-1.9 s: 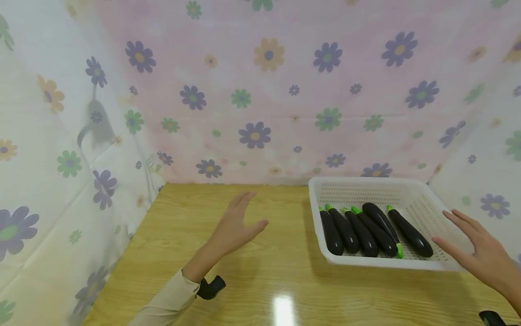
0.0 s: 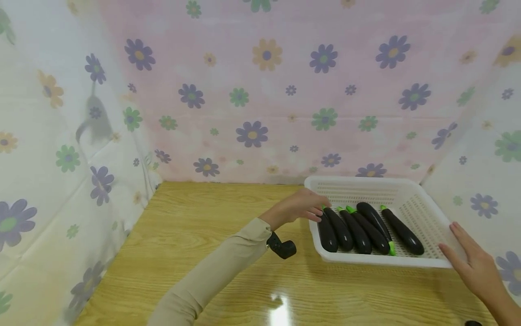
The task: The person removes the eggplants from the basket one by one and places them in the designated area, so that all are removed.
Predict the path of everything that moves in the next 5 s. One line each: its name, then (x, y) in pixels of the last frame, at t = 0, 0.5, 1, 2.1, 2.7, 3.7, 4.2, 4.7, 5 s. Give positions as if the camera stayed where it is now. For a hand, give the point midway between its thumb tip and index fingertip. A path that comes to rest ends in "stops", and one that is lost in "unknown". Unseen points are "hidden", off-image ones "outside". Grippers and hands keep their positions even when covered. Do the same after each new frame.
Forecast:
dark purple eggplant: (326, 233) (326, 233) (326, 233) (344, 238) (355, 232) (356, 216) (347, 205) (331, 200) (323, 198)
left hand: (336, 205) (346, 204) (351, 207) (342, 221) (361, 220) (359, 199) (350, 189) (335, 182) (326, 181)

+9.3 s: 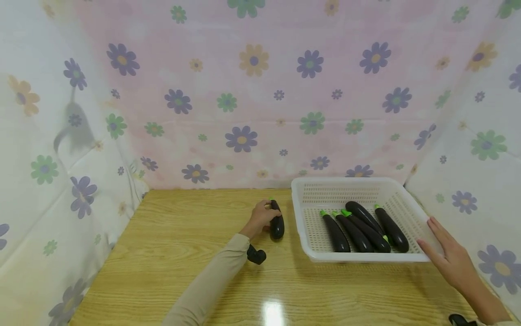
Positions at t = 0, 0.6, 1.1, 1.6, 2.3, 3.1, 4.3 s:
left hand: (281, 207) (281, 202) (291, 193) (307, 187) (326, 188) (339, 206) (341, 217)

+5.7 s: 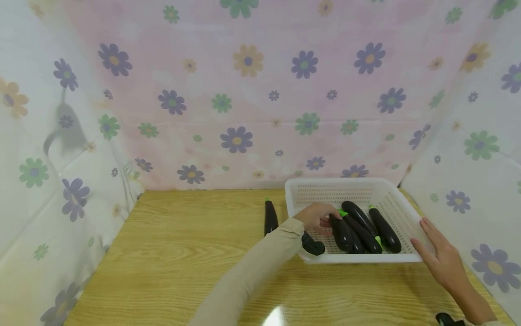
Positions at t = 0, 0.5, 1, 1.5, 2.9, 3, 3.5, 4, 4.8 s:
dark purple eggplant: (340, 233) (337, 220) (333, 217) (329, 214) (296, 210) (293, 210) (283, 209) (272, 209) (262, 213)
left hand: (346, 216) (344, 207) (340, 203) (333, 197) (299, 191) (297, 191) (286, 191) (276, 191) (265, 196)

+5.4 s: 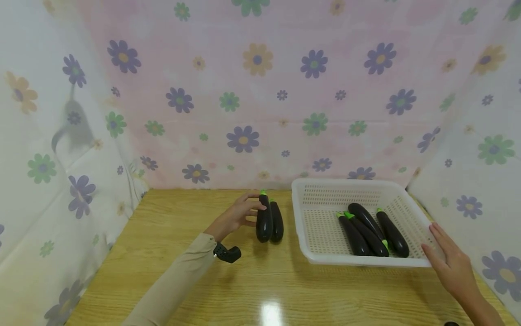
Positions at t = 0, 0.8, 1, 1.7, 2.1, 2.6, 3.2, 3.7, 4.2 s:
dark purple eggplant: (264, 218) (259, 223) (258, 225) stops
left hand: (267, 201) (263, 206) (262, 207) (262, 210) (260, 209) (266, 200) (278, 192) (292, 188) (310, 189)

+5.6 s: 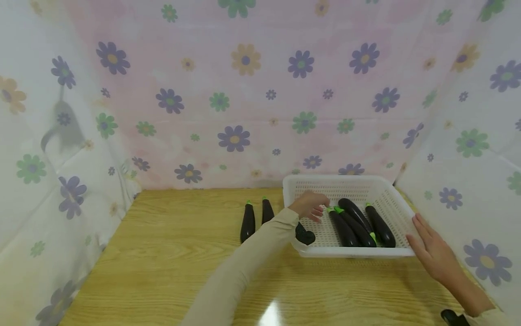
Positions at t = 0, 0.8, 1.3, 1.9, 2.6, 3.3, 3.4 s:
dark purple eggplant: (344, 230) (346, 233) (352, 234) (347, 229) (344, 213) (323, 213) (320, 213)
left hand: (333, 205) (348, 220) (357, 224) (357, 219) (355, 205) (334, 203) (331, 202)

